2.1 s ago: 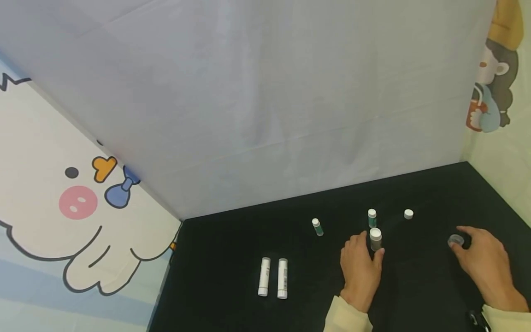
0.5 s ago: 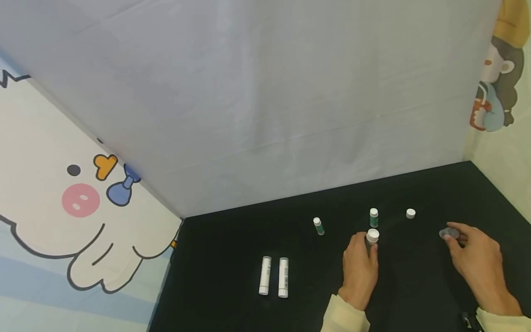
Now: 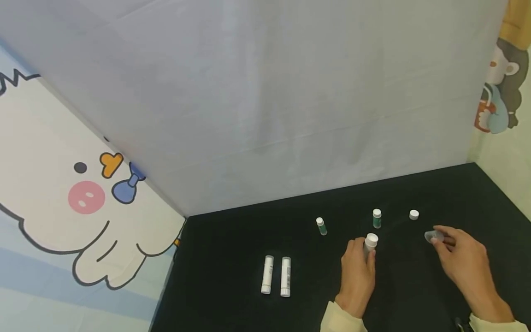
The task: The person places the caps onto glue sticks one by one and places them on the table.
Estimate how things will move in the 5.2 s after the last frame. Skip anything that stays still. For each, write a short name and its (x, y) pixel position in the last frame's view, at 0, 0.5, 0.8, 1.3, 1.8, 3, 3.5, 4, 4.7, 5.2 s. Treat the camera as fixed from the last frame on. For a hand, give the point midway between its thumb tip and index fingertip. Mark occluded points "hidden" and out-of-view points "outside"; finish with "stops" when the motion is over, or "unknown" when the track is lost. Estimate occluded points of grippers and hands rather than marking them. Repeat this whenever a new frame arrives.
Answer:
white glue stick: (369, 246) (365, 251) (362, 252) (359, 255) (357, 259) (351, 263) (350, 264) (346, 267) (340, 269) (330, 267)
clear plastic cap: (434, 236) (413, 239) (402, 240) (387, 242) (373, 247) (358, 248) (357, 250) (350, 256) (343, 260) (333, 255)
left hand: (360, 242) (356, 246) (354, 248) (351, 251) (349, 254) (345, 257) (345, 260) (342, 261) (335, 265) (326, 261)
right hand: (421, 230) (402, 233) (393, 233) (379, 236) (364, 240) (348, 241) (346, 242) (339, 249) (332, 252) (323, 247)

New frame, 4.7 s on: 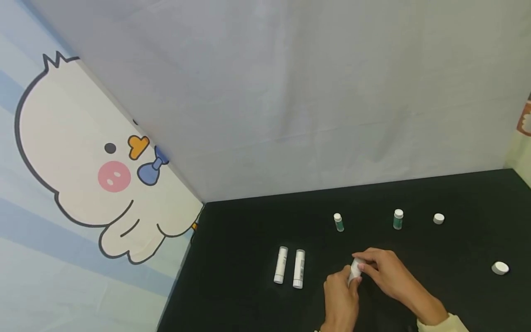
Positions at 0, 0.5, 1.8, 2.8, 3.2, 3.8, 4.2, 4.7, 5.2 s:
white glue stick: (353, 274) (343, 270) (324, 270) (318, 268) (317, 268) (319, 275) stops
clear plastic cap: (358, 265) (348, 258) (326, 256) (318, 257) stops
left hand: (349, 269) (340, 263) (319, 267) (313, 267) (312, 267) (316, 255) (322, 244) (324, 238) (328, 235)
right hand: (347, 256) (337, 249) (318, 251) (311, 253) (311, 253) (321, 248) (344, 247) (369, 245) (400, 246)

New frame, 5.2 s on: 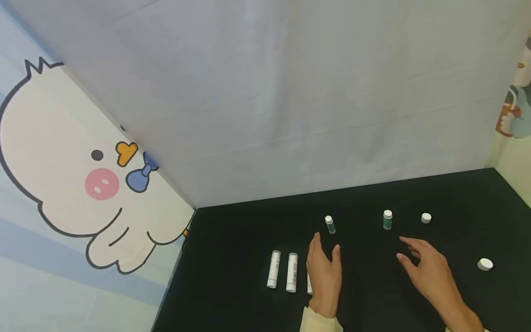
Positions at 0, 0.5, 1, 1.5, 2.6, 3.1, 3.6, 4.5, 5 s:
green glue stick: (330, 224) (330, 224) (330, 224) (330, 224) (330, 224) (331, 223) (332, 224) (336, 236) (339, 243)
white cap: (485, 264) (485, 264) (485, 264) (485, 264) (485, 264) (480, 262) (478, 263) (438, 253) (420, 250)
left hand: (320, 235) (323, 231) (322, 227) (322, 224) (326, 220) (327, 219) (328, 222) (331, 232) (333, 238)
right hand: (389, 242) (414, 240) (438, 241) (454, 244) (463, 254) (463, 257) (462, 254) (423, 246) (407, 243)

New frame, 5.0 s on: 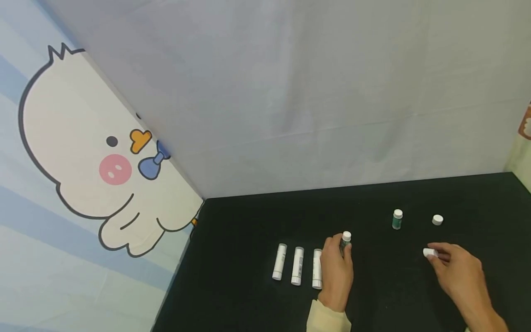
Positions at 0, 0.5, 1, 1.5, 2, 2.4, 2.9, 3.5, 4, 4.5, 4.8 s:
green glue stick: (345, 241) (349, 247) (350, 251) (353, 255) (352, 258) (352, 260) (352, 262) (352, 265) stops
white cap: (430, 252) (417, 252) (409, 251) (387, 249) (374, 250) (366, 251) (362, 254) (359, 256) stops
left hand: (339, 235) (342, 242) (344, 246) (346, 250) (346, 253) (346, 255) (346, 257) (348, 262) (349, 261) (348, 263) (349, 266)
right hand: (416, 244) (405, 244) (396, 244) (376, 242) (363, 243) (357, 245) (352, 247) (349, 248) (346, 250) stops

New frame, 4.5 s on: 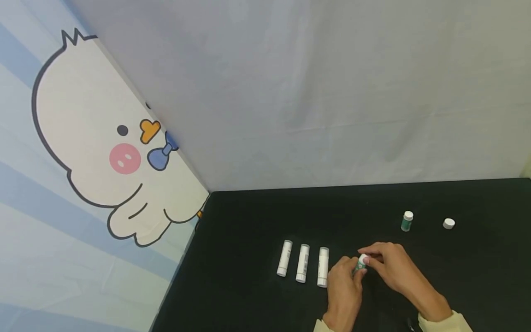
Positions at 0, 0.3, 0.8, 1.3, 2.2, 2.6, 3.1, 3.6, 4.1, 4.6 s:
green glue stick: (361, 266) (362, 267) (363, 268) (357, 265) (347, 262) (344, 262) (343, 262) (343, 264) (344, 267) (344, 269)
white cap: (364, 258) (365, 260) (366, 262) (361, 258) (348, 255) (344, 255) stops
left hand: (355, 263) (356, 266) (357, 267) (353, 262) (338, 260) (336, 261) (334, 260) (336, 255) (353, 248) (363, 244)
right hand: (352, 251) (353, 252) (355, 254) (350, 249) (338, 250) (334, 250) (333, 250) (337, 249) (368, 245) (399, 241)

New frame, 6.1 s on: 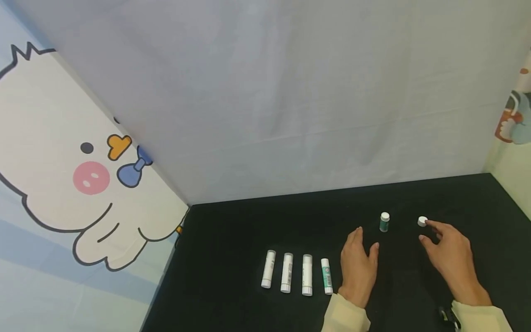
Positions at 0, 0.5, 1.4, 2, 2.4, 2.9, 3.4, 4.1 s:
green glue stick: (384, 222) (384, 222) (384, 222) (384, 221) (384, 221) (383, 223) (382, 230) (374, 239)
white cap: (422, 221) (422, 221) (422, 221) (423, 221) (422, 224) (421, 226) (416, 229) (406, 231)
left hand: (359, 230) (364, 225) (372, 217) (375, 216) (376, 218) (375, 221) (374, 227) (368, 239)
right hand: (412, 226) (415, 222) (414, 218) (409, 217) (407, 218) (408, 221) (404, 224) (395, 225)

